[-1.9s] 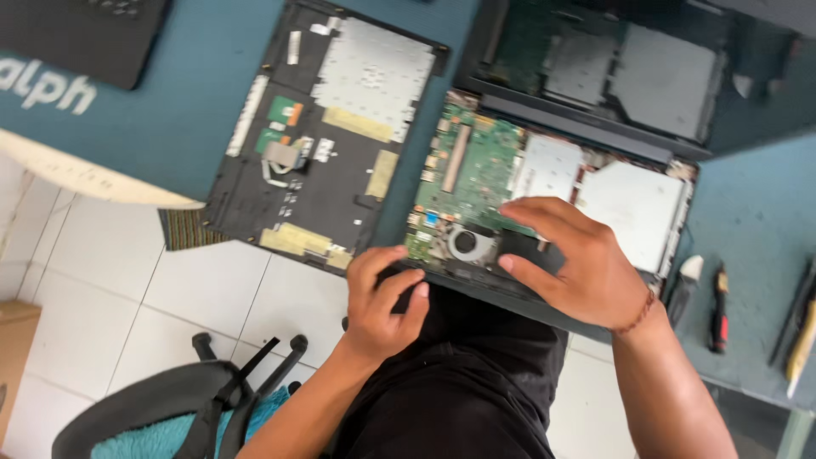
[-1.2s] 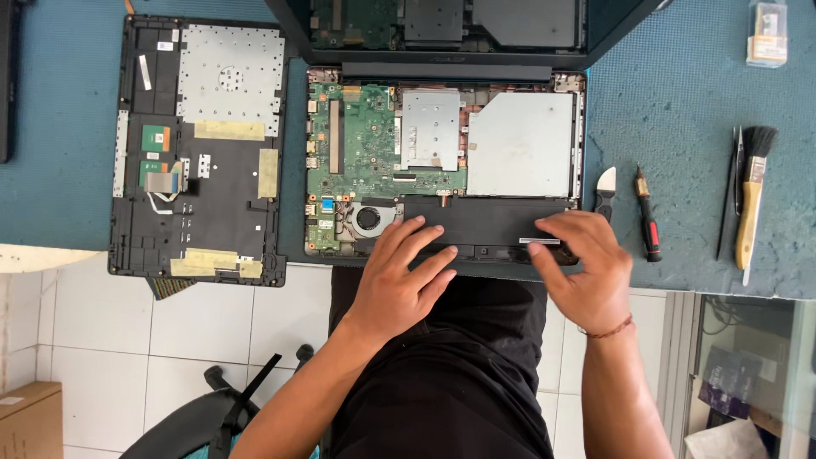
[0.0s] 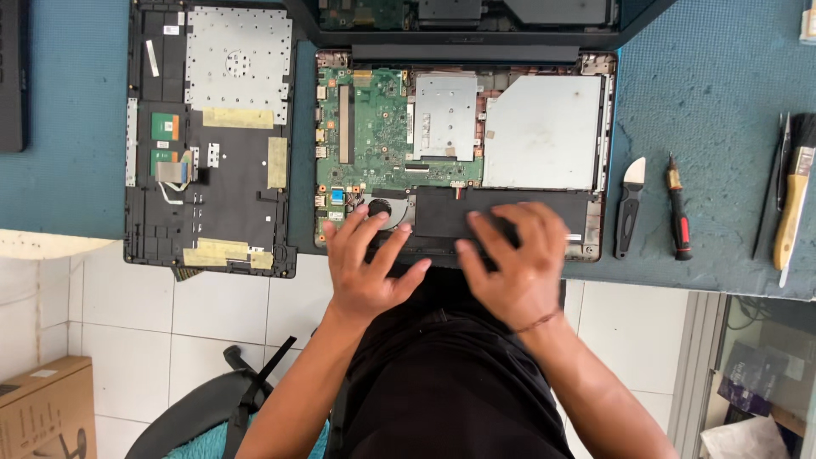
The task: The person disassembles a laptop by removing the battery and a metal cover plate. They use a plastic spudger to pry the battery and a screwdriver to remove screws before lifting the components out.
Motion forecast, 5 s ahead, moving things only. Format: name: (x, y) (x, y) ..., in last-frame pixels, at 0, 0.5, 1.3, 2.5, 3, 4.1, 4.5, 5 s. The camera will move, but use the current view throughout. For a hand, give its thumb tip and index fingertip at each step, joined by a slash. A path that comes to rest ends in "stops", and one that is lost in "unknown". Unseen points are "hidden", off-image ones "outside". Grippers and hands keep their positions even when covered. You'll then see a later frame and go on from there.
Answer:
black plastic spudger: (768, 195) (768, 195) (768, 195) (768, 195) (768, 195) (770, 195) (737, 223) (635, 224)
left hand: (428, 259)/(407, 226) (431, 243)/(416, 215) (436, 244)/(422, 218) (470, 257)/(458, 229) (480, 264)/(468, 235) (685, 291)/(725, 246) (674, 293)/(721, 247) (589, 289)/(600, 252)
right hand: (462, 239)/(472, 220) (490, 223)/(501, 207) (473, 228)/(483, 210) (507, 234)/(504, 234) (514, 243)/(514, 243) (751, 226)/(775, 218) (735, 240)/(736, 245) (612, 262)/(618, 249)

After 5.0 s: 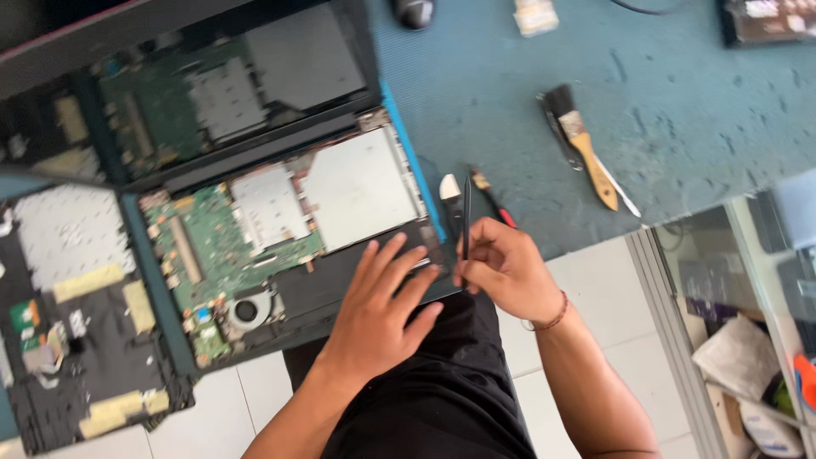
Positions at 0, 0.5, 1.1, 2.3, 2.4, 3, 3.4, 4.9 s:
black plastic spudger: (465, 229) (357, 252) (335, 291) (362, 274) (355, 279) (360, 266) (322, 298) (331, 296)
left hand: (442, 304)/(438, 268) (302, 327)/(287, 301) (278, 316)/(253, 288) (306, 286)/(295, 272) (307, 284)/(295, 270) (309, 280)/(295, 263) (306, 317)/(310, 322) (322, 278)/(294, 254)
right hand: (463, 269)/(462, 257) (338, 286)/(334, 274) (341, 302)/(325, 293) (323, 268)/(323, 264) (315, 272)/(313, 268) (323, 273)/(319, 268) (327, 277)/(343, 203) (303, 286)/(301, 282)

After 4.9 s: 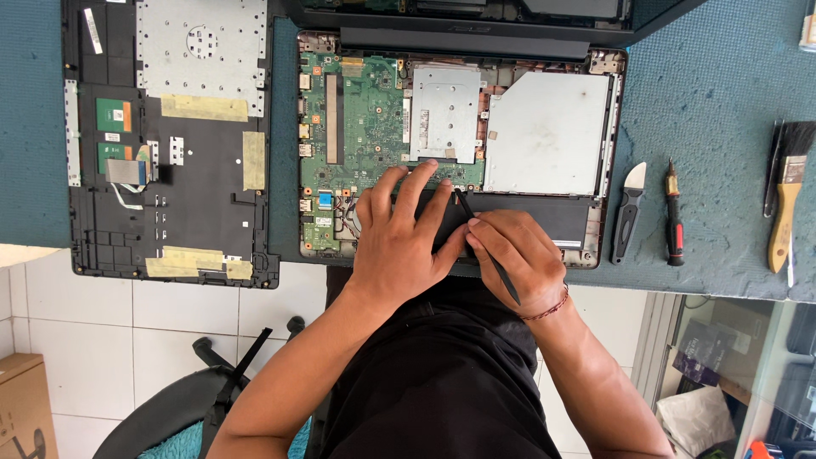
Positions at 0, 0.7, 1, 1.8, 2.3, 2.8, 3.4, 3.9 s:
black plastic spudger: (488, 250) (479, 254) (477, 252) (555, 194) (548, 189) (537, 193) (535, 199) (530, 201)
right hand: (470, 229)/(468, 224) (465, 233)/(460, 230) (460, 236)/(456, 232) (541, 186)/(522, 192) (532, 180)/(518, 186) (518, 184)/(521, 191) (535, 196)/(516, 195) (530, 198)/(507, 196)

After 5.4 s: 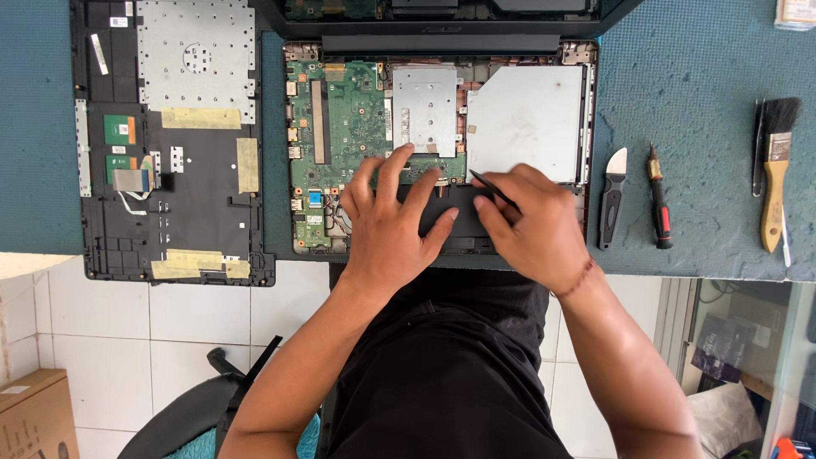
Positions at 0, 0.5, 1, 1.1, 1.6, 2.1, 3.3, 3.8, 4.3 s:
black plastic spudger: (510, 201) (475, 184) (477, 187) (476, 185) (504, 215) (529, 218) (647, 105) stops
red and black screwdriver: (658, 198) (658, 198) (658, 198) (658, 198) (658, 198) (658, 198) (659, 199) (687, 216) (481, 249)
left hand: (453, 208)/(434, 176) (447, 205)/(431, 181) (447, 204)/(435, 183) (447, 206)/(435, 182) (469, 229)/(449, 190) (491, 229)/(479, 197) (614, 267)/(639, 221) (508, 244)/(506, 223) (432, 255)/(424, 244)
right hand: (483, 196)/(476, 182) (462, 188)/(456, 186) (466, 187)/(453, 183) (466, 188)/(451, 178) (506, 206)/(480, 205) (520, 213)/(524, 200) (645, 214)/(668, 198) (664, 207)/(693, 202) (473, 255)/(492, 223)

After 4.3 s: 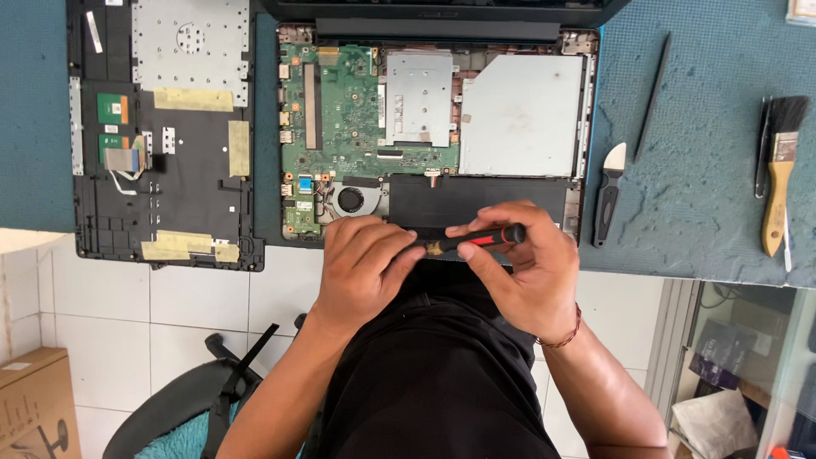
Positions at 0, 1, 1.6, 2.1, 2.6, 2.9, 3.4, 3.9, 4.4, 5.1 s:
red and black screwdriver: (472, 240) (471, 160) (461, 157) (454, 168) (455, 164) (445, 167) (461, 156) (451, 165) (438, 171) (447, 161)
left hand: (423, 244)/(414, 233) (464, 252)/(460, 224) (468, 252)/(465, 215) stops
right hand: (464, 245)/(484, 214) (469, 157)/(496, 106) (454, 157)/(471, 114) (455, 172)/(449, 161) (433, 171)/(463, 146) (472, 172)/(443, 149) (449, 148)/(475, 140) (452, 157)/(448, 148) (442, 180)/(436, 155) (459, 157)/(449, 143)

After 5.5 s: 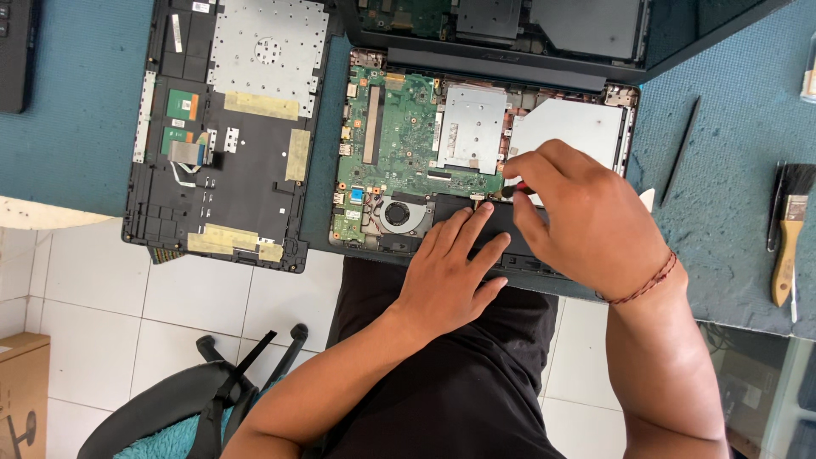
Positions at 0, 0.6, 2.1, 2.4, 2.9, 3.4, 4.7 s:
red and black screwdriver: (515, 190) (526, 187) (527, 252) (515, 259) (482, 275) (456, 273) (447, 186)
left hand: (503, 277)/(503, 237) (504, 278)/(506, 239) (488, 258)/(487, 256) (468, 267)/(467, 262) (439, 287)/(436, 279) (421, 292)/(418, 269) (442, 237)/(433, 223)
right hand: (523, 190)/(510, 171) (526, 180)/(526, 168) (534, 235)/(536, 241) (516, 249)/(525, 252) (482, 266)/(492, 270) (459, 271)/(468, 269) (445, 172)/(454, 180)

